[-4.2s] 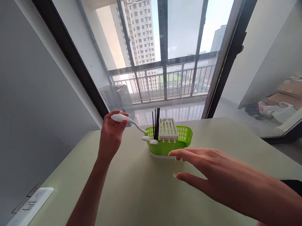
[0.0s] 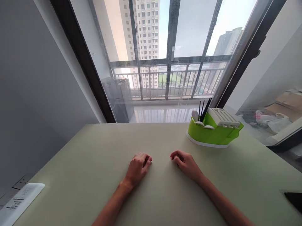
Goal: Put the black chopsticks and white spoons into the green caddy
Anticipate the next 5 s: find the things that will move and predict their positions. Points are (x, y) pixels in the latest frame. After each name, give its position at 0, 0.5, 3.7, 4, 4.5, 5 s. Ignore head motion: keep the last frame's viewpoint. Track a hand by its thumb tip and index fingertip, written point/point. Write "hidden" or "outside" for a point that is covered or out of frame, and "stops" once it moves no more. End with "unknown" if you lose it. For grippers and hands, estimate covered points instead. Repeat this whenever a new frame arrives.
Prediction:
green utensil caddy: (214, 131) (214, 131) hidden (178, 132) (173, 136) (168, 141)
left hand: (151, 159)/(151, 163) (151, 159)/(151, 163) (151, 159)/(151, 162) (151, 158)/(151, 162) (150, 157)/(150, 162) (144, 150)/(145, 154)

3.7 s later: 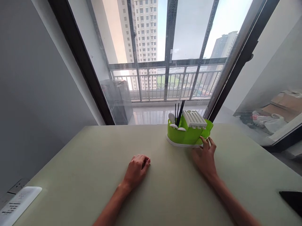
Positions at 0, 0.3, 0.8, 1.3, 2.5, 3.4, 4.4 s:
green utensil caddy: hidden (176, 134) (171, 137) (166, 142) (167, 148) stops
bunch of black chopsticks: (179, 115) (179, 115) (179, 115) (179, 115) (155, 129) (125, 119) (69, 213)
left hand: (150, 160)/(150, 164) (149, 160)/(149, 163) (149, 158)/(149, 163) (143, 152)/(144, 156) (161, 118)/(158, 118) (109, 103)/(110, 104) (100, 170)/(98, 171)

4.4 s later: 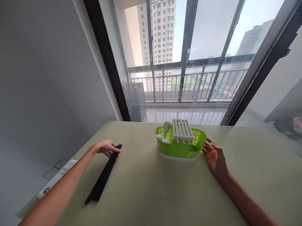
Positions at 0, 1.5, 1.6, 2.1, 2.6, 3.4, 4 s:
bunch of black chopsticks: (104, 176) (112, 174) stops
white spoon: (167, 128) (173, 126) (171, 126) hidden hidden hidden hidden
left hand: (123, 152)/(120, 154) (172, 120)/(173, 124) (170, 120)/(170, 125) (162, 128)/(161, 131) (171, 148)/(168, 133) (172, 140)/(166, 136) unknown

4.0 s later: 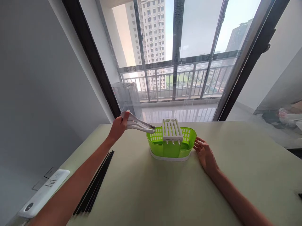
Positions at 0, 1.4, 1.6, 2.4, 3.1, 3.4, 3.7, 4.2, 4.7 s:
green utensil caddy: (171, 142) (171, 142) (171, 142) (171, 138) (124, 133) (122, 133) stops
right hand: (198, 142)/(195, 137) (198, 143)/(195, 139) (198, 143)/(195, 139) (197, 143)/(195, 139) (194, 143)/(192, 140) (188, 147)/(185, 146) (170, 167)/(172, 171) (171, 168)/(170, 171) (169, 167)/(170, 172)

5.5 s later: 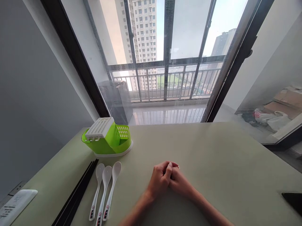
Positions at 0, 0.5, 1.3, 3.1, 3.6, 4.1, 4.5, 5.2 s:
bunch of black chopsticks: (77, 195) (77, 195) (77, 195) hidden (63, 201) (129, 199) (152, 189) (154, 203)
right hand: (162, 178)/(163, 183) (160, 177)/(163, 182) (161, 179)/(165, 185) (164, 182)/(161, 188) (164, 182)/(161, 188) (164, 180)/(160, 181) (163, 176)/(158, 174) (164, 176)/(155, 175)

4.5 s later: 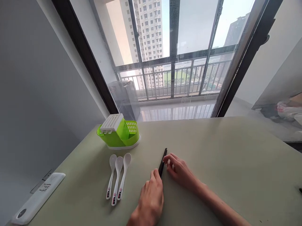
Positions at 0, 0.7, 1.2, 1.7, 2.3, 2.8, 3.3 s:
bunch of black chopsticks: (159, 176) (161, 187) stops
bunch of white spoons: (118, 176) (118, 176) (121, 170) (137, 163) (182, 165) (183, 167) (181, 179)
left hand: (160, 184)/(160, 175) (136, 173)/(129, 166) (126, 176)/(117, 174) (137, 174)/(137, 165) (175, 184)/(180, 166) (180, 187)/(182, 171) (139, 139)/(134, 129)
right hand: (169, 166)/(164, 163) (169, 165)/(162, 164) (169, 165)/(163, 164) (170, 162)/(165, 159) (177, 149)/(174, 147) (177, 152)/(173, 150) (176, 151)/(174, 150)

